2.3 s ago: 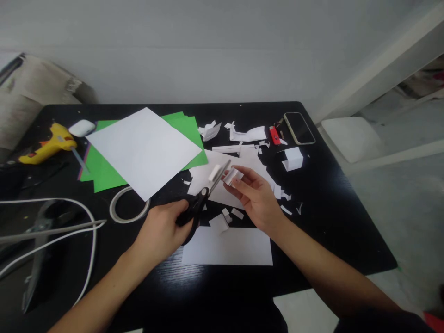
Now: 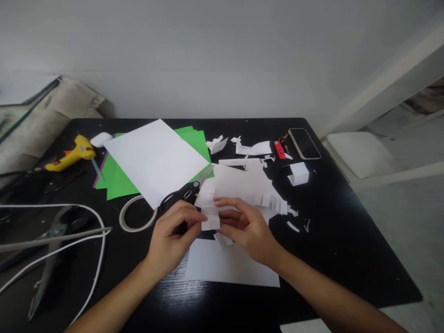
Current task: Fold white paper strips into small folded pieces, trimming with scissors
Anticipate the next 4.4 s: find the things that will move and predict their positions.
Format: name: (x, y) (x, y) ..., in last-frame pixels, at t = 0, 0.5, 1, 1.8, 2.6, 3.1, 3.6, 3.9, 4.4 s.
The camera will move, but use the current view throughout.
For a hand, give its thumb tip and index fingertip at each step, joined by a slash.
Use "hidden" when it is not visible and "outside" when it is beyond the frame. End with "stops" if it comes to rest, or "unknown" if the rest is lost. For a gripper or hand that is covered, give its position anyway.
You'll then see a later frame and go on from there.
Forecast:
left hand: (200, 220)/(206, 221) (201, 219)/(207, 219) (203, 218)/(205, 218) (209, 224)/(215, 217) (209, 226)/(211, 227) (202, 230)/(210, 226) (208, 218)/(198, 203) (211, 224)/(207, 208) (211, 225)/(210, 226)
right hand: (215, 230)/(215, 205) (215, 230)/(217, 212) (212, 232)/(212, 218) (216, 226)/(216, 221) (217, 221)/(224, 215) (220, 212)/(217, 210) (217, 226)/(213, 213) (213, 225)/(216, 223) (212, 227)/(217, 230)

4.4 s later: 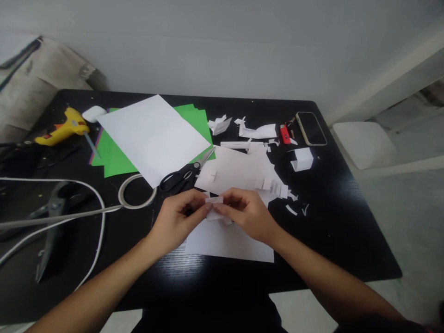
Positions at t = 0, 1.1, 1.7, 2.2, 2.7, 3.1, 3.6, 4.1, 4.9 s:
left hand: (211, 205)/(210, 206) (206, 202)/(212, 203) (207, 201)/(208, 197) (210, 202)/(208, 197) (210, 200)/(209, 203) (210, 201)/(210, 203) (211, 203)/(211, 205) (209, 200)/(210, 202) (209, 205)/(217, 202)
right hand: (212, 206)/(217, 209) (220, 204)/(214, 206) (214, 204)/(214, 199) (213, 205)/(215, 198) (214, 205)/(215, 198) (212, 206)/(214, 199) (212, 205)/(213, 203) (213, 203)/(214, 201) (216, 203)/(216, 200)

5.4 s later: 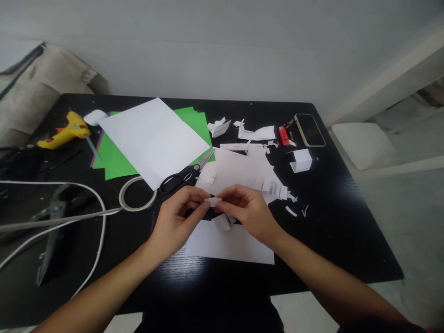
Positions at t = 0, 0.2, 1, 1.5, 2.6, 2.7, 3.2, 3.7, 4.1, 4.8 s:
small pleated white paper strip: (214, 202) (212, 199) (212, 203) (213, 199) (209, 201) (209, 202) (211, 203) (211, 200) (212, 202) (211, 210)
left hand: (208, 204)/(209, 198) (212, 204)/(209, 193) (210, 205)/(210, 204) (210, 205)/(210, 197) (200, 196)/(202, 201) (201, 196)/(204, 200) (204, 201)/(204, 199) (203, 202)/(206, 197) (205, 204)/(206, 199) (208, 207)/(209, 206)
right hand: (215, 205)/(218, 198) (214, 206)/(218, 197) (214, 206)/(217, 202) (213, 209)/(216, 195) (209, 215)/(212, 199) (209, 215)/(213, 201) (210, 214)/(213, 204) (214, 211)/(216, 194) (216, 204)/(216, 198) (210, 215)/(214, 201)

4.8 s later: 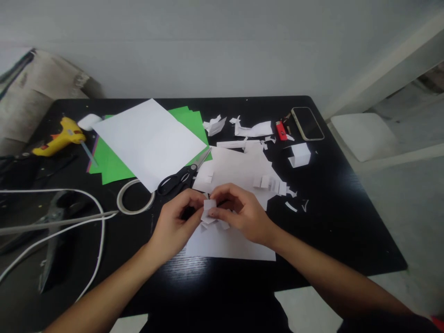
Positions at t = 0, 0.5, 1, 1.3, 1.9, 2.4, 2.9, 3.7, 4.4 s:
right hand: (207, 215)/(212, 201) (209, 214)/(215, 199) (209, 215)/(212, 206) (210, 211)/(212, 205) (214, 209)/(211, 205) (220, 206)/(214, 208) (210, 211)/(215, 203) (210, 209)/(210, 205) (209, 205)/(211, 208)

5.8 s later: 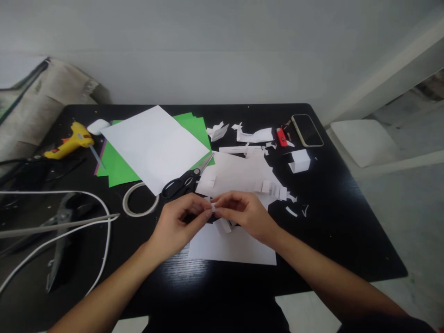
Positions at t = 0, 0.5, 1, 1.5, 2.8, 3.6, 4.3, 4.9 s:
left hand: (211, 211)/(211, 208) (211, 209)/(211, 205) (211, 208)/(211, 209) (214, 213)/(214, 204) (216, 216)/(217, 207) (210, 208)/(209, 212) (212, 212)/(211, 218) (211, 214)/(210, 224)
right hand: (214, 213)/(216, 207) (213, 210)/(215, 204) (213, 208)/(216, 209) (212, 209)/(217, 208) (216, 206)/(218, 202) (213, 212)/(216, 209) (210, 217)/(220, 229) (211, 217)/(219, 230)

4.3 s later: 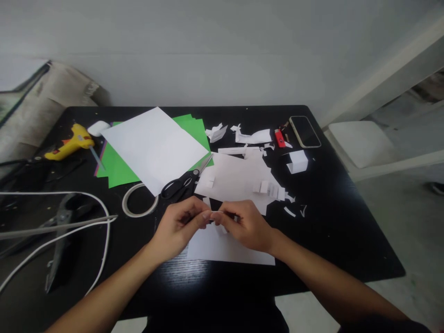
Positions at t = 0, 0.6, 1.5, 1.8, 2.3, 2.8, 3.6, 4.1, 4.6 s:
small pleated white paper strip: (212, 216) (212, 216) (212, 214) (213, 212) (210, 207) (212, 204) stops
left hand: (210, 212)/(209, 218) (209, 214)/(209, 224) (207, 213)/(210, 226) (206, 210)/(209, 210) (209, 210)/(211, 205) (210, 210)/(208, 203) (210, 211)/(206, 211) (209, 210)/(209, 207) (210, 211)/(210, 207)
right hand: (208, 217)/(219, 230) (209, 218)/(217, 231) (211, 216)/(219, 231) (214, 209)/(213, 217) (209, 218)/(211, 206) (211, 218)/(214, 204) stops

